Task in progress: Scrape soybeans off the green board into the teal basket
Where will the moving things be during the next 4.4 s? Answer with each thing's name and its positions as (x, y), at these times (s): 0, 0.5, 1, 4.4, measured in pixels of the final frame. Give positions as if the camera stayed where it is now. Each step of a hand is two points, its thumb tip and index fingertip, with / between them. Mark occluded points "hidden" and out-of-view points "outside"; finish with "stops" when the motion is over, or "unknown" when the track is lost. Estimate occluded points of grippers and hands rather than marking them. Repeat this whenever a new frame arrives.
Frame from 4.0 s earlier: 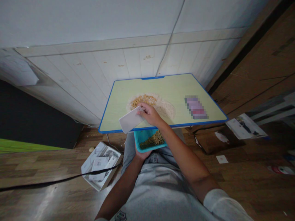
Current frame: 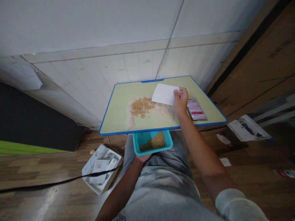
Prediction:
white plastic scraper: (165, 95) (165, 93) (160, 97) (152, 103)
right hand: (174, 89)/(175, 92) (170, 92)/(173, 91) (165, 97)/(165, 95) (157, 102)/(158, 100)

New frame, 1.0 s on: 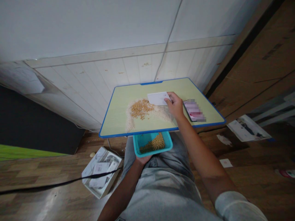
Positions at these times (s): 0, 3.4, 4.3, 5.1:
white plastic scraper: (159, 99) (151, 105) (158, 99) (155, 101)
right hand: (164, 99)/(164, 97) (156, 104)/(157, 101) (162, 98)/(164, 96) (160, 101)/(160, 98)

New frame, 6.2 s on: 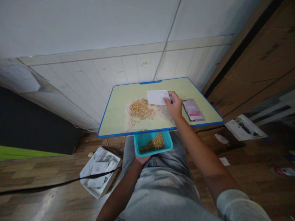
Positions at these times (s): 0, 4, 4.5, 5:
white plastic scraper: (158, 98) (152, 98) (152, 108) (159, 107)
right hand: (163, 99)/(163, 95) (156, 99)/(157, 96) (156, 110)/(155, 107) (164, 109)/(164, 107)

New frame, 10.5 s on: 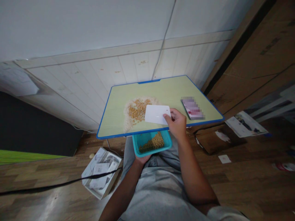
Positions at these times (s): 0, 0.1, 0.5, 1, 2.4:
white plastic scraper: (158, 114) (162, 113) (167, 108) (165, 110) (159, 114)
right hand: (163, 114)/(163, 113) (167, 113)/(167, 111) (172, 110)/(173, 109) (171, 111)/(172, 110) (164, 113)/(165, 112)

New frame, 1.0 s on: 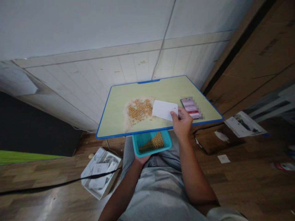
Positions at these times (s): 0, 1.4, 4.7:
white plastic scraper: (165, 110) (158, 114) (157, 118)
right hand: (171, 111)/(171, 110) (164, 113)/(165, 112) (163, 116)/(164, 115)

